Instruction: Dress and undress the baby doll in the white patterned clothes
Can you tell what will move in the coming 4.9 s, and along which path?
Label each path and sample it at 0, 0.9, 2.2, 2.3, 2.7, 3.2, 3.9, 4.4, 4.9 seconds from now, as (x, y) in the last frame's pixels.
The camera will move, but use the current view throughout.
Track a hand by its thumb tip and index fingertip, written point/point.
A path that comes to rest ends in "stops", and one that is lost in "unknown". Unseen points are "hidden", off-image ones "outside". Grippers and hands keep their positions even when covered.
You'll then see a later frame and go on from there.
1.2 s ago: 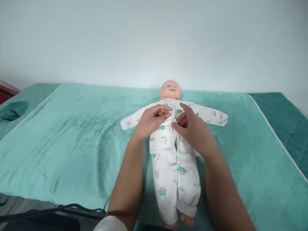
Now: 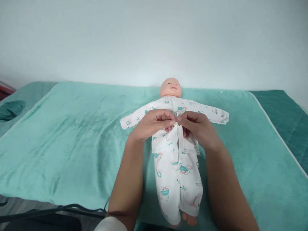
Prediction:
white patterned baby shirt: (175, 125) (175, 126) (175, 126) (175, 126) (175, 124) (174, 118) stops
left hand: (177, 122)/(175, 123) (179, 125)/(174, 123) (174, 130)/(172, 128) (174, 129)/(172, 128) (170, 117)/(169, 122) (134, 126)/(129, 116) (121, 125)/(120, 116) stops
right hand: (176, 118)/(183, 128) (175, 117)/(180, 130) (176, 123)/(177, 124) (176, 122)/(178, 123) (191, 108)/(192, 104) (205, 123)/(207, 112) (224, 122)/(226, 118) unknown

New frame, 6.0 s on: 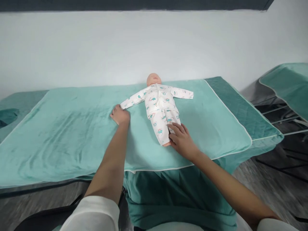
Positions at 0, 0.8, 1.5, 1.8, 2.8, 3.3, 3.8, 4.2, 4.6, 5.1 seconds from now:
left hand: (122, 111)/(120, 106) (121, 112)/(120, 106) (118, 113)/(114, 106) (138, 104)/(139, 104) (146, 105)/(145, 106) (146, 116)/(147, 115) (135, 109)/(133, 107) (125, 110)/(122, 104) (119, 108)/(114, 103) (120, 113)/(118, 105)
right hand: (169, 139)/(170, 140) (179, 110)/(180, 106) unknown

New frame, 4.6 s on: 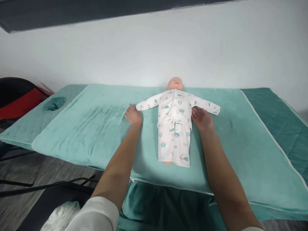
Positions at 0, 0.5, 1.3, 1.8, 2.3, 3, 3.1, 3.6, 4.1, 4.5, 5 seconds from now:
crumpled cream baby garment: (62, 216) (62, 216) outside (54, 220) (118, 184) (236, 118) (235, 123) (233, 135) stops
left hand: (135, 110)/(131, 104) (135, 115)/(134, 107) (62, 213)/(47, 219) (63, 209)/(53, 213) unknown
right hand: (201, 109)/(199, 108) (189, 120)/(187, 116) (204, 122)/(202, 118) (205, 124)/(203, 120) (163, 167)/(175, 126) (232, 131)/(254, 111) unknown

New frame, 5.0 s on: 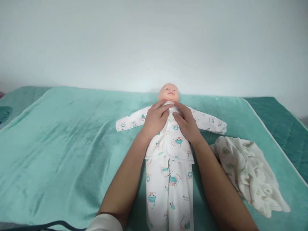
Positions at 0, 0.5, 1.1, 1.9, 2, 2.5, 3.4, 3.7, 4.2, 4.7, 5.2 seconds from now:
left hand: (167, 110)/(174, 106) (165, 116)/(170, 116) (167, 120)/(170, 116) (166, 120)/(173, 116) (166, 120)/(173, 116) (166, 121)/(171, 117) (167, 122)/(168, 120) (167, 122)/(170, 119) (169, 134)/(166, 135) (169, 137)/(165, 136) (167, 134)/(168, 134)
right hand: (174, 114)/(173, 104) (177, 115)/(173, 118) (176, 115)/(170, 118) (176, 116)/(171, 118) (176, 116)/(172, 115) (175, 116)/(170, 117) (172, 121)/(172, 118) (173, 122)/(173, 120) (173, 119)/(172, 119) (168, 136)/(164, 122) (168, 135)/(165, 118)

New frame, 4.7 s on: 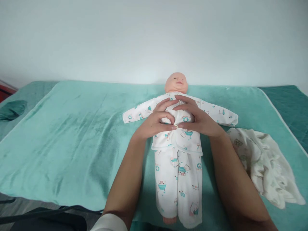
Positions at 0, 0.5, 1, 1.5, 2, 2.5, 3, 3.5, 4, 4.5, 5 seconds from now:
white patterned baby shirt: (178, 122) (178, 122) (179, 122) (183, 124) (177, 117) (177, 118) (177, 116) (177, 116) (177, 117) (177, 116) (153, 128)
left hand: (177, 128)/(174, 127) (176, 124)/(177, 125) (180, 127)/(174, 125) (181, 119)/(177, 118) (148, 107)/(143, 113) (156, 105)/(161, 99) (148, 105)/(153, 99) (146, 105)/(151, 100) (146, 105)/(151, 100) (143, 105)/(146, 98) (145, 104)/(146, 99)
right hand: (177, 126)/(173, 112) (177, 125)/(174, 108) (179, 113)/(186, 113) (193, 108)/(196, 101) (202, 109)/(198, 96) (194, 104)/(189, 98) (204, 99)/(197, 97) (195, 109)/(187, 98) (197, 111)/(194, 100) (200, 110)/(195, 97) (152, 105)/(151, 103)

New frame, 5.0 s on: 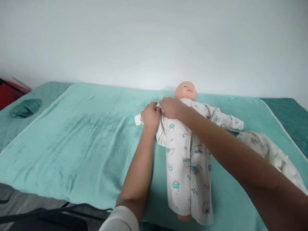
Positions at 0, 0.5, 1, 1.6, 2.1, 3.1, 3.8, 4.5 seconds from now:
baby doll: (187, 140) (191, 139) (201, 139) (194, 142) (190, 140) (186, 139) (182, 139) (177, 135)
white patterned baby shirt: (163, 130) (164, 130) (168, 129) (167, 130) (164, 130) (210, 133) (209, 129) (204, 128)
left hand: (156, 108)/(157, 104) (155, 108)/(156, 104) (150, 116)/(154, 111) (157, 116)/(157, 110) (154, 117)/(154, 109) (210, 116)/(208, 115) (205, 116)/(206, 113) (199, 108)/(203, 106)
right hand: (164, 109)/(162, 108) (166, 113)/(163, 107) (179, 107)/(174, 103) (169, 112)/(164, 108) (210, 119)/(209, 109) (215, 115)/(213, 111) (221, 115)/(217, 113) (227, 116)/(225, 112)

